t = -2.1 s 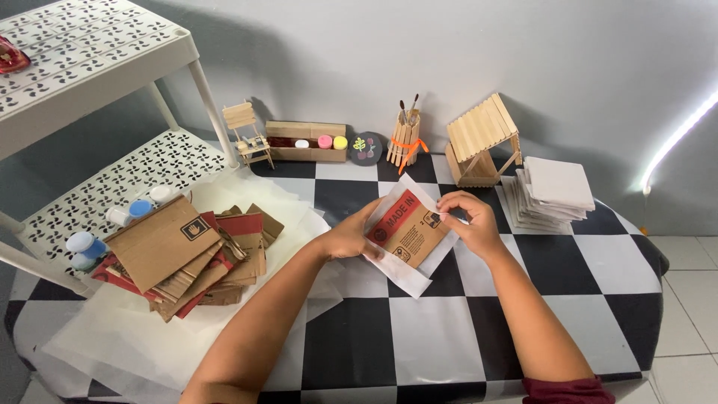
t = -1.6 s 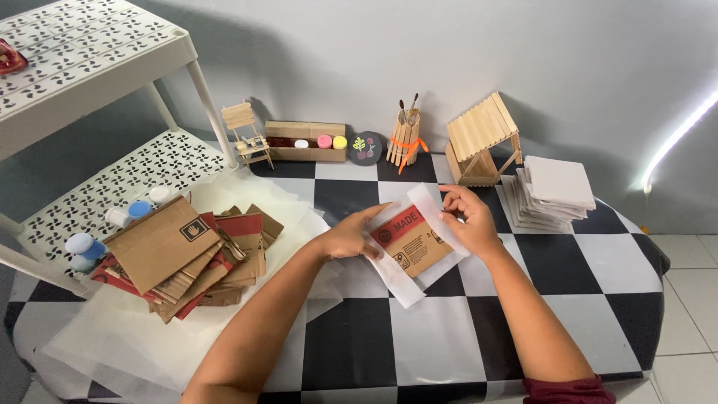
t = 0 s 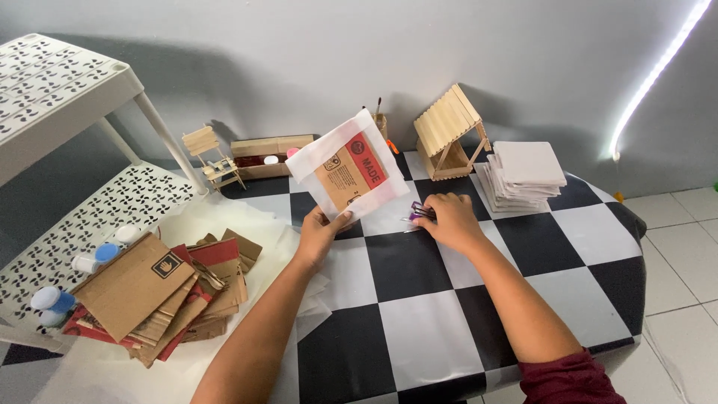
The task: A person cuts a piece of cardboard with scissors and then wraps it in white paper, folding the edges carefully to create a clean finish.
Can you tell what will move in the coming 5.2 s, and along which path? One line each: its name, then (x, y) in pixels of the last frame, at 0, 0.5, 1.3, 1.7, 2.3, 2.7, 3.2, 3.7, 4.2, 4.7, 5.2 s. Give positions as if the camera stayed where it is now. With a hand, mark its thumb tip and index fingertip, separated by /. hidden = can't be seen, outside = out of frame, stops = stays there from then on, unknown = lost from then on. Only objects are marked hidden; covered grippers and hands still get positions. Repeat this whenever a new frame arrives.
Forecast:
cardboard square wrapped in white paper: (349, 172) (362, 173) (374, 179) (367, 177) (371, 179) (365, 177) (364, 222) (366, 229) (377, 212) (364, 204) (362, 203)
small purple stapler: (422, 212) (391, 226) (398, 229) (418, 211) (420, 210) (421, 210) (422, 209) (446, 214) stops
left hand: (355, 210)/(347, 204) (372, 219)/(367, 215) (381, 229)/(374, 216) (371, 224)/(362, 214) (372, 225)/(364, 216) (362, 218)/(360, 210) (328, 197)/(326, 192) (325, 196)/(314, 187) (339, 239)/(348, 225) (334, 235)/(341, 226) (340, 228)/(341, 228)
right hand: (417, 221)/(425, 209) (379, 230)/(379, 223) (381, 227)/(385, 242) (402, 204)/(401, 216) (411, 197)/(411, 210) (396, 208)/(406, 214) (422, 209)/(420, 182) (407, 220)/(394, 213) (413, 217)/(408, 204) (402, 228)/(397, 221) (400, 223)/(399, 223)

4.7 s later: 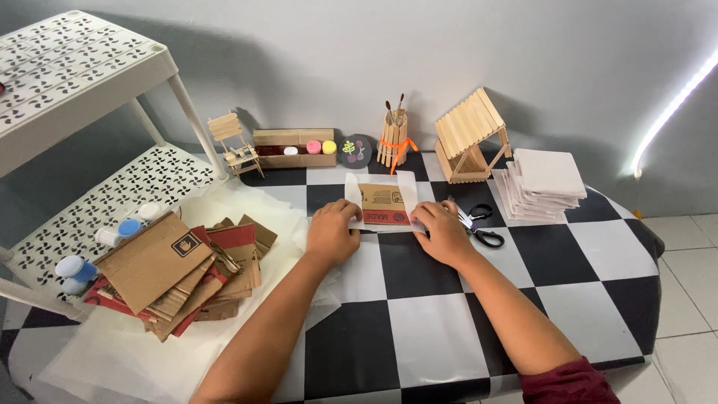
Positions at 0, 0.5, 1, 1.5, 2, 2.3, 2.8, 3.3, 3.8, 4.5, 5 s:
left hand: (350, 231)/(358, 223) (357, 225)/(358, 225) (358, 224)/(358, 222) (359, 232)/(359, 229) (360, 228)/(358, 226) (358, 226)/(357, 222) (358, 226)/(358, 224) (360, 224)/(360, 221) (360, 225)/(359, 220) (361, 224)/(340, 191) (378, 239)/(355, 191)
right hand: (418, 229)/(414, 222) (417, 225)/(416, 225) (414, 224)/(416, 217) (423, 236)/(424, 228) (426, 225)/(423, 222) (432, 234)/(419, 224) (425, 225)/(420, 222) (420, 226)/(419, 222) (417, 224)/(419, 227) (416, 223)/(427, 213) (432, 204)/(440, 199)

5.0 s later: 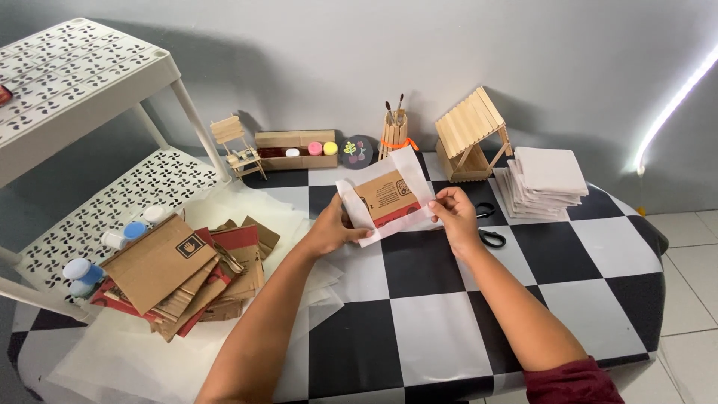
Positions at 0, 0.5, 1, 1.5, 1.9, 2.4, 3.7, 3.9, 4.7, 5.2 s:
cardboard square wrapped in white paper: (387, 195) (372, 179) (374, 171) (392, 179) (398, 183) (401, 187) (374, 189) (378, 187) (385, 191) (369, 182)
small purple stapler: (454, 211) (447, 208) (422, 210) (406, 235) (407, 236) (409, 238) (440, 213) (437, 214) (412, 241) (411, 242)
left hand: (375, 237)/(352, 190) (371, 220)/(348, 190) (383, 214)/(359, 187) (399, 225)/(379, 197) (399, 229)/(385, 202) (401, 232)/(390, 204) (364, 220)/(339, 187) (356, 214)/(339, 188) (398, 238)/(388, 206) (386, 219)/(372, 197)
right hand: (430, 203)/(438, 198) (436, 214)/(453, 196) (417, 218)/(419, 201) (390, 239)/(388, 232) (389, 237)/(391, 240) (389, 240)/(397, 250) (423, 210)/(425, 202) (419, 217)/(420, 213) (393, 240)/(392, 237) (398, 239)/(393, 229)

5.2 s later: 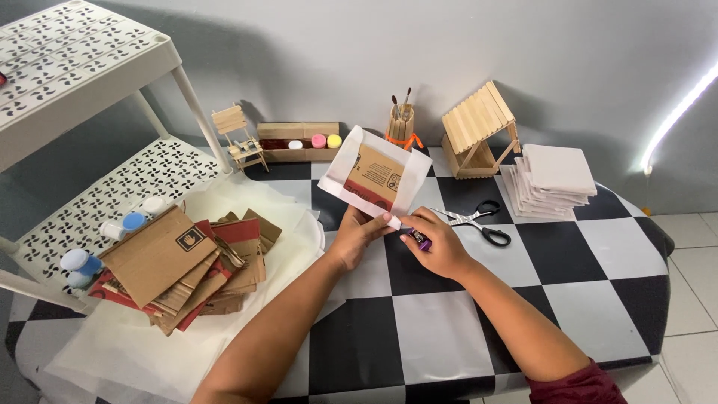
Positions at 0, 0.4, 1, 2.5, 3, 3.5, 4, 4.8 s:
cardboard square wrapped in white paper: (376, 176) (380, 177) (378, 179) (374, 187) (374, 189) (363, 169) (394, 198) (402, 202)
small purple stapler: (417, 238) (420, 237) (430, 235) (423, 242) (424, 243) (445, 206) (467, 211) (467, 211)
left hand: (392, 214)/(378, 191) (398, 212)/(380, 189) (404, 213)/(389, 207) (407, 219)/(396, 203) (422, 218)/(400, 201) (371, 209)/(355, 185) (360, 208)/(362, 178) (373, 229)/(379, 220)
right hand: (404, 235)/(399, 224) (403, 237)/(396, 228) (409, 221)/(419, 216) (410, 218)/(405, 213) (409, 215)/(403, 217) (434, 214)/(447, 190) (435, 204)/(436, 204) (423, 213)/(417, 211)

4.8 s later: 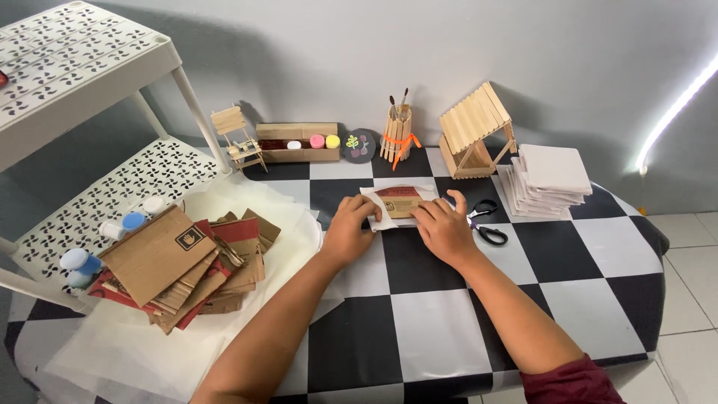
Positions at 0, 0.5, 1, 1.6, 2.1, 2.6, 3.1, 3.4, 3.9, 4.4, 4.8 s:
cardboard square wrapped in white paper: (399, 204) (398, 200) (381, 193) (389, 196) (389, 196) (408, 204) (404, 205) (407, 205) (415, 208) (415, 209) (393, 177)
left hand: (371, 231)/(376, 222) (371, 220)/(371, 218) (351, 207)/(355, 209) (359, 216)/(361, 213) (368, 216)/(367, 211) (367, 232)/(380, 212) (382, 220)/(380, 203) (386, 230)/(387, 208) (384, 239)/(394, 212) (387, 232)/(393, 215) (368, 213)/(341, 183)
right hand: (420, 215)/(415, 213) (406, 227)/(407, 220) (430, 224)/(418, 210) (425, 213)/(426, 211) (422, 214)/(424, 202) (408, 221)/(410, 222) (403, 229)/(398, 226) (396, 230)/(396, 232) (399, 228)/(401, 226) (401, 223)/(408, 216) (400, 234)/(399, 235)

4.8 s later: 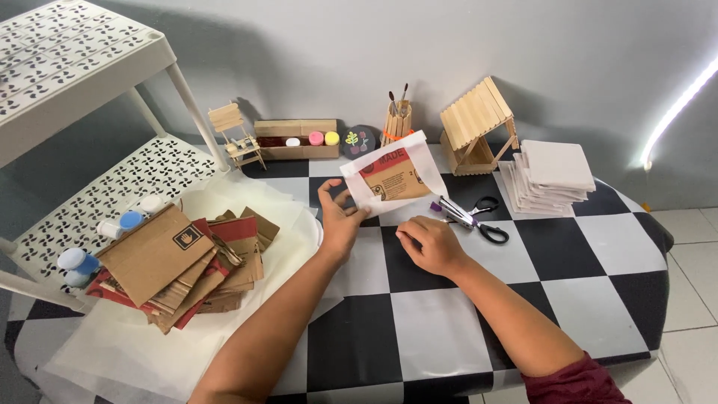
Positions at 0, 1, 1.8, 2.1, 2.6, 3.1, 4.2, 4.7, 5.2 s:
cardboard square wrapped in white paper: (393, 174) (411, 185) (381, 165) (385, 168) (406, 180) (408, 184) (396, 173) (377, 191) (373, 186)
small purple stapler: (453, 212) (453, 212) (440, 207) (418, 215) (405, 231) (406, 235) (418, 222) (425, 222) (418, 228)
left hand: (368, 211)/(341, 180) (386, 224)/(375, 192) (383, 207)/(368, 191) (392, 214)/(379, 197) (402, 229)/(394, 210) (399, 233)/(391, 215) (375, 207)/(375, 191) (344, 198)/(336, 181) (394, 215)/(372, 195)
right hand: (400, 232)/(399, 232) (421, 205)/(419, 214) (432, 213)/(449, 198) (408, 221)/(415, 206) (390, 230)/(397, 230) (393, 235)/(407, 247) (402, 234)/(406, 210) (422, 224)/(411, 212) (408, 221)/(407, 220)

